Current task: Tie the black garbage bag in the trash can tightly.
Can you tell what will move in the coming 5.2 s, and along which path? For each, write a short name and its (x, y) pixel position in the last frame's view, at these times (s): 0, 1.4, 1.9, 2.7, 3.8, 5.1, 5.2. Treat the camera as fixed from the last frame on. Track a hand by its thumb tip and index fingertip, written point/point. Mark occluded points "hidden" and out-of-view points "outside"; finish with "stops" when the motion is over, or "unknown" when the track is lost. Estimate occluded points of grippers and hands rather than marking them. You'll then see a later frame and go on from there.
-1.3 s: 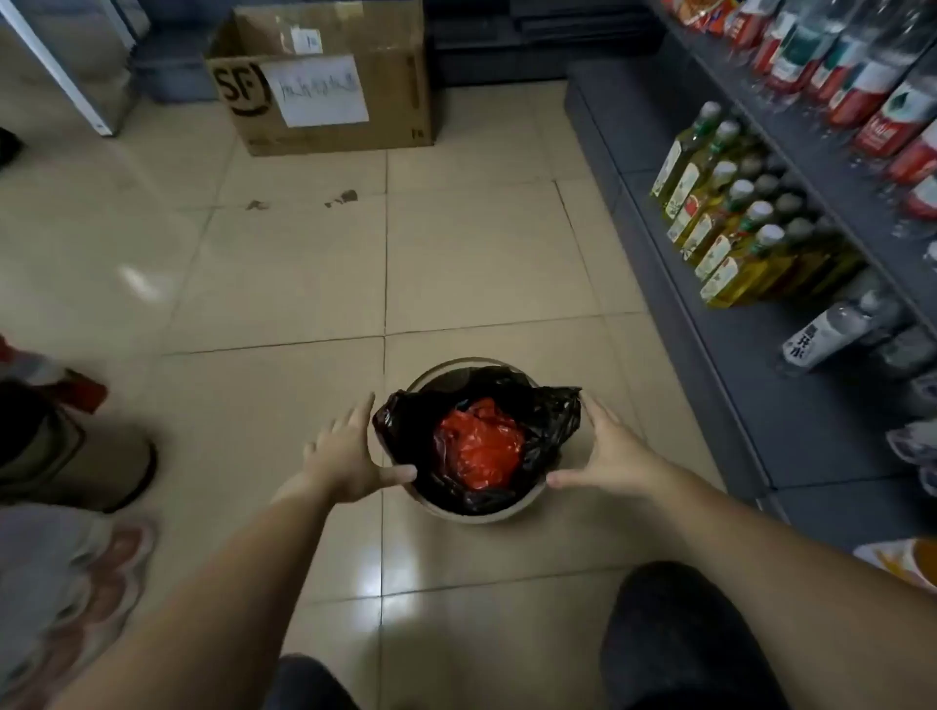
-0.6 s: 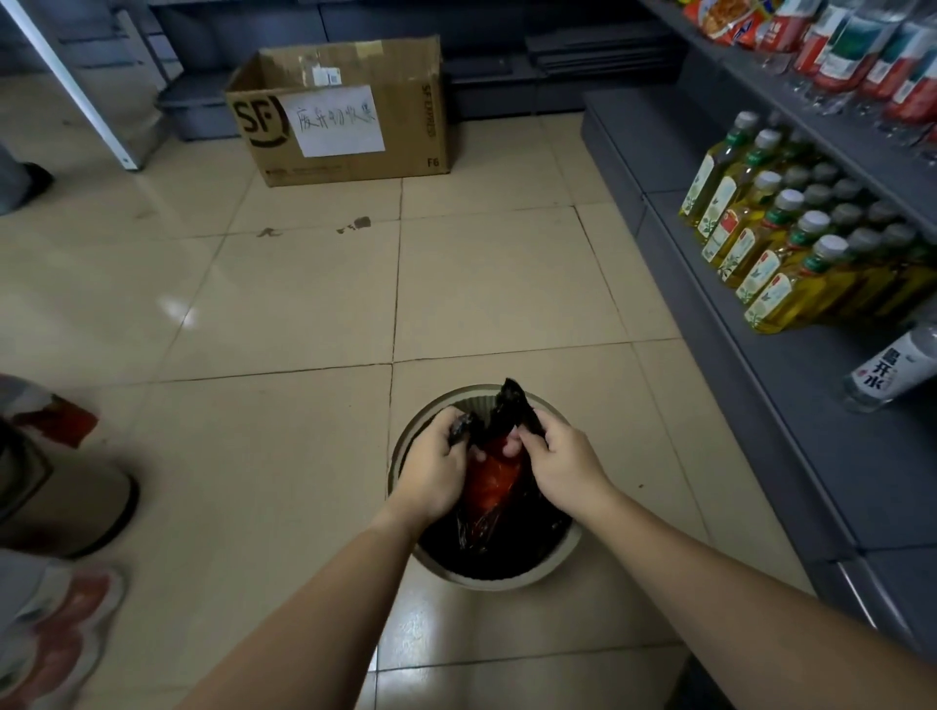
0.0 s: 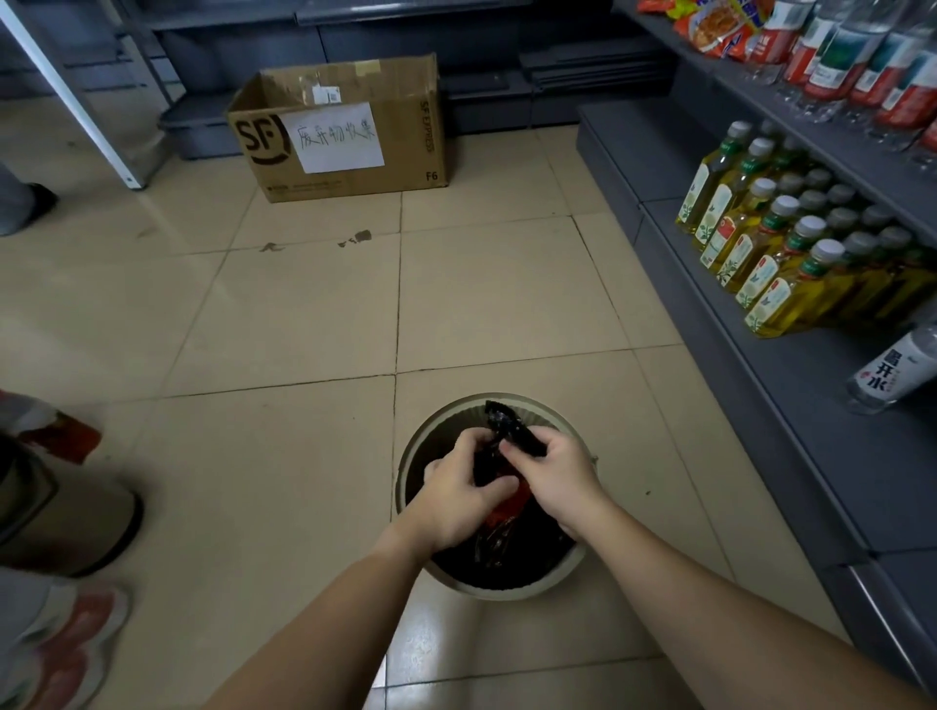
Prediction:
left hand: (514, 479)/(501, 440) (500, 467)/(502, 467) (495, 455)/(496, 472) (490, 463)/(490, 486) (448, 435)/(448, 441) (508, 463)/(512, 465) (503, 472)/(505, 449)
right hand: (499, 443)/(496, 441) (506, 468)/(502, 485) (512, 474)/(494, 447) (505, 489)/(516, 476) (565, 514)/(570, 519) (482, 489)/(489, 481) (488, 478)/(490, 478)

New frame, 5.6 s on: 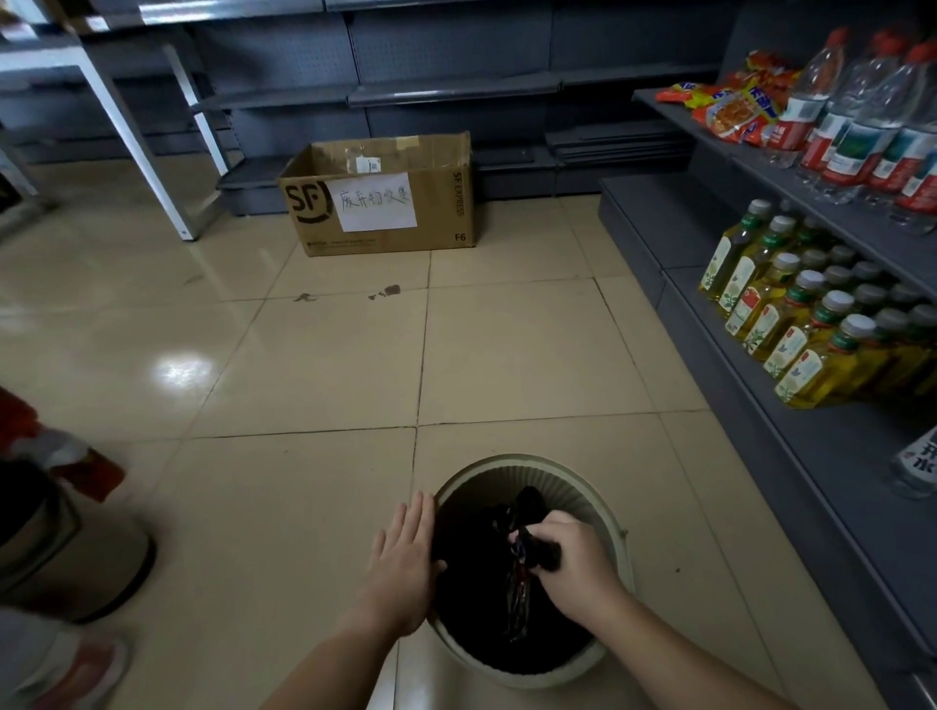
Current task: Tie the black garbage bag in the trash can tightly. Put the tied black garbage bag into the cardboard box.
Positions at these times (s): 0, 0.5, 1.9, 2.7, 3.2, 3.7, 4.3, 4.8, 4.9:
black garbage bag: (515, 581) (518, 556) outside outside outside (365, 104) (376, 147) (389, 36) (389, 36)
left hand: (439, 552)/(425, 487) (437, 545)/(423, 487) outside/(215, 11) outside (328, 8)/(330, 36) (361, 113)/(364, 128) (374, 152)/(376, 167) outside outside
right hand: (528, 555)/(515, 551) (533, 529)/(511, 519) outside outside outside (373, 98)/(369, 97) (378, 139)/(381, 141) outside outside

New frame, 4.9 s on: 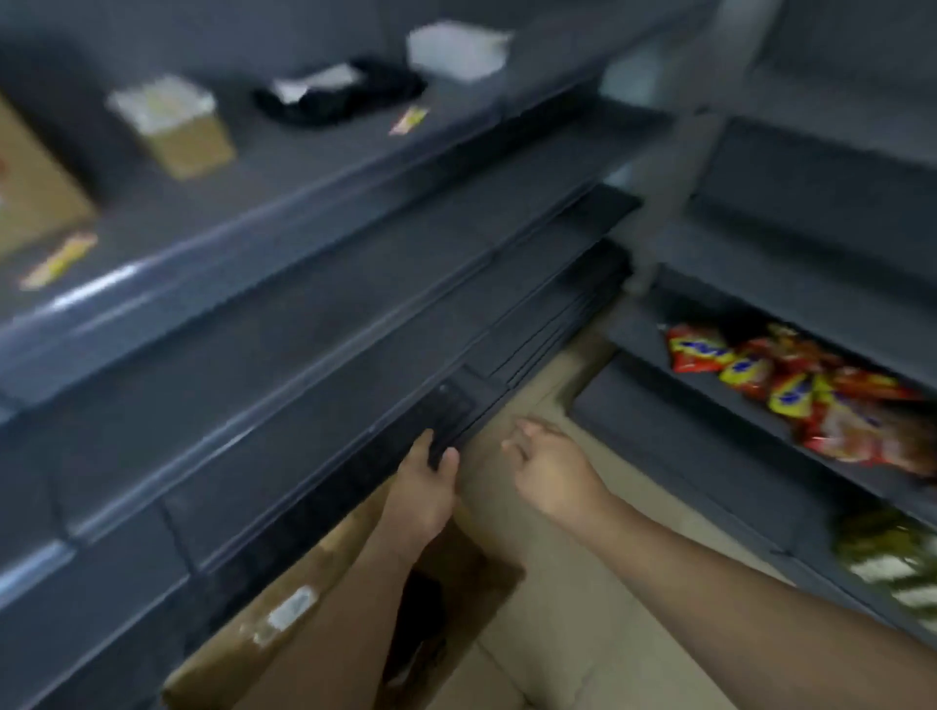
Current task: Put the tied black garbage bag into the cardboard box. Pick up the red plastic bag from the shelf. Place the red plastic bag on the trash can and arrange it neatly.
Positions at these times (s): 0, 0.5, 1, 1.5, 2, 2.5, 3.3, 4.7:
left hand: (451, 445)/(429, 429) outside unknown
right hand: (507, 440)/(516, 416) outside unknown

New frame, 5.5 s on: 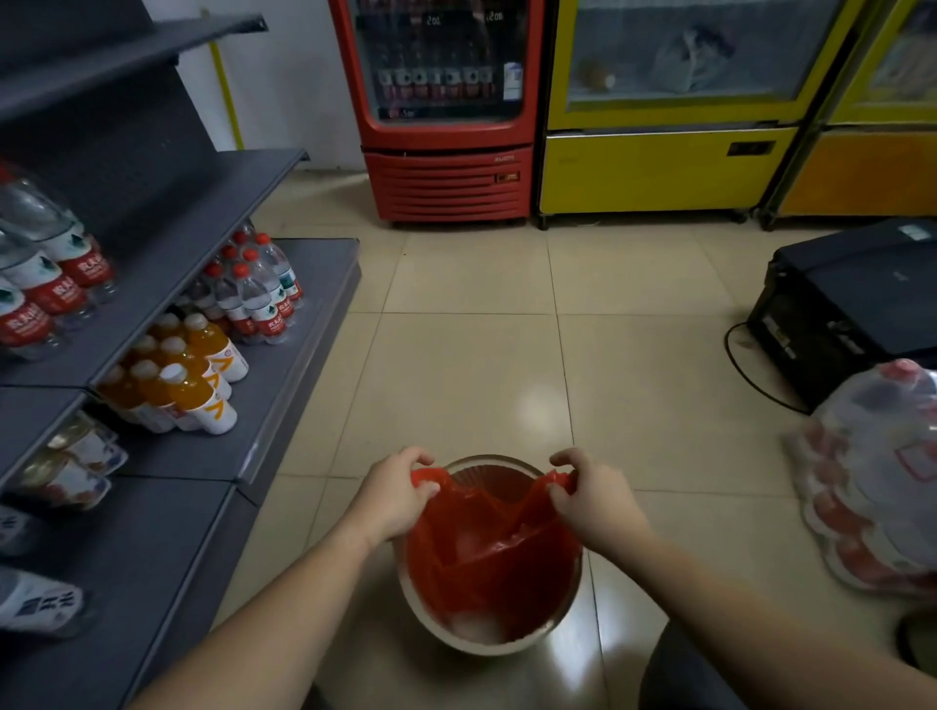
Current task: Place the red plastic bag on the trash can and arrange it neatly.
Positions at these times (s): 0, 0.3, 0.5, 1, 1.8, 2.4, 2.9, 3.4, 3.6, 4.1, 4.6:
red plastic bag: (490, 552) (490, 539) (491, 534) (490, 541) (483, 529) (479, 516) (479, 514) (481, 524) (485, 531) (481, 553) (487, 551)
left hand: (436, 485)/(432, 463) (403, 457)/(398, 457) (386, 461)/(382, 464) (446, 475)/(462, 429) (432, 462)/(426, 467) (429, 463)/(417, 469) (410, 482)/(424, 471) (411, 531)/(419, 529) (398, 556)/(407, 550) (386, 607)/(389, 601) (399, 616)/(393, 616)
right hand: (552, 480)/(550, 458) (591, 451)/(595, 442) (608, 452)/(610, 446) (555, 470)/(524, 435) (555, 459)/(552, 464) (541, 449)/(549, 460) (558, 475)/(557, 470) (572, 514)/(569, 508) (585, 537)/(586, 534) (589, 577)/(587, 572) (577, 601)/(589, 594)

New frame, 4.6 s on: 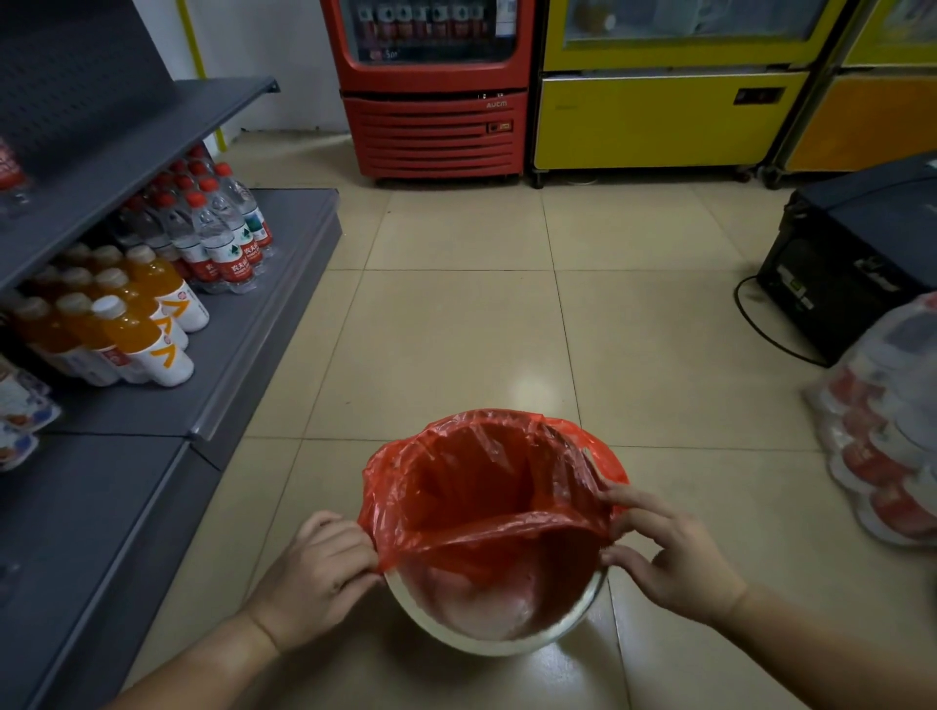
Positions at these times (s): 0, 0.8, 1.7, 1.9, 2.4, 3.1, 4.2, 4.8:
red plastic bag: (488, 495) (489, 468) (502, 475) (503, 483) (501, 479) (505, 482) (506, 510) (496, 519)
round beige trash can: (492, 536) (493, 497) (500, 483) (500, 483) (500, 483) (500, 483) (506, 516) (506, 534)
left hand: (379, 575)/(371, 575) (461, 611)/(455, 548) (428, 548)/(430, 544) (427, 563)/(432, 569) (418, 515)/(406, 507) (418, 400)/(418, 416) (434, 415)/(435, 413) (441, 416)/(437, 424)
right hand: (600, 551)/(612, 544) (570, 488)/(571, 484) (606, 540)/(605, 532) (610, 544)/(607, 542) (614, 493)/(621, 495) (551, 400)/(559, 406) (558, 407)/(554, 402) (558, 420)/(559, 425)

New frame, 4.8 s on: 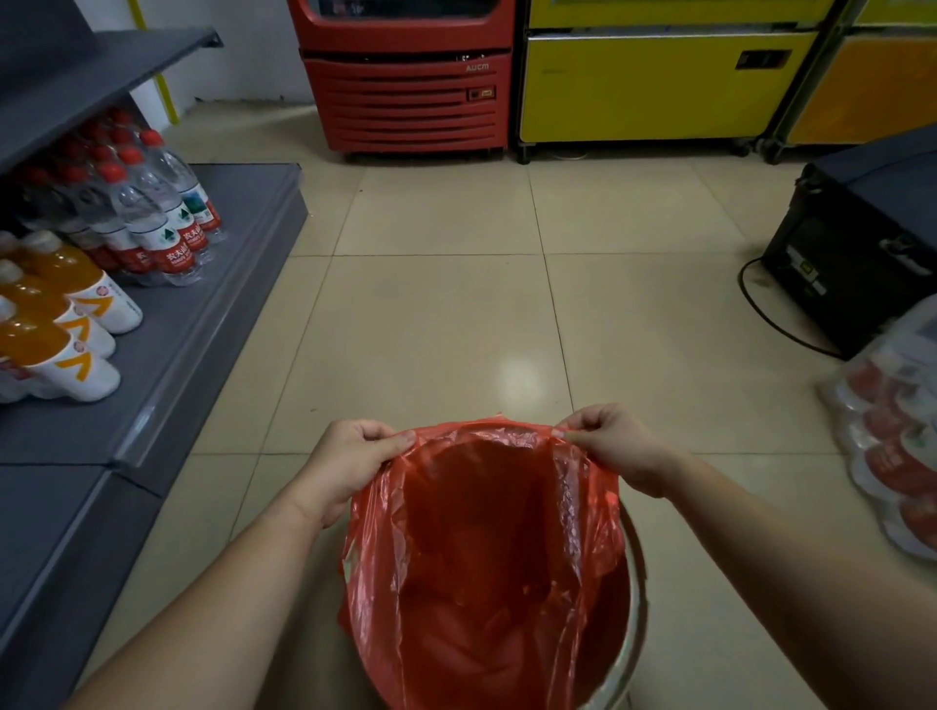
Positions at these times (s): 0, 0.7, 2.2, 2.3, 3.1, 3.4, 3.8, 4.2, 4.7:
red plastic bag: (483, 568) (502, 597) (523, 603) (523, 598) (517, 592) (510, 586) (508, 585) (511, 601) (509, 605)
round beige trash can: (496, 578) (506, 601) (520, 603) (519, 599) (515, 589) (509, 584) (506, 584) (510, 598) (509, 601)
left hand: (413, 440)/(408, 449) (396, 485)/(401, 515) (382, 593)/(383, 625) (382, 593)/(383, 625) (381, 522)/(400, 558) (386, 525)/(396, 557) (378, 542)/(393, 581) (391, 541)/(368, 580) (346, 553)/(330, 601)
right hand: (556, 439)/(557, 445) (629, 509)/(639, 541) (686, 649)/(690, 674) (677, 647)/(680, 672) (641, 499)/(644, 531) (617, 530)/(637, 560) (612, 546)/(618, 543) (611, 506)/(632, 522) (645, 511)/(644, 535)

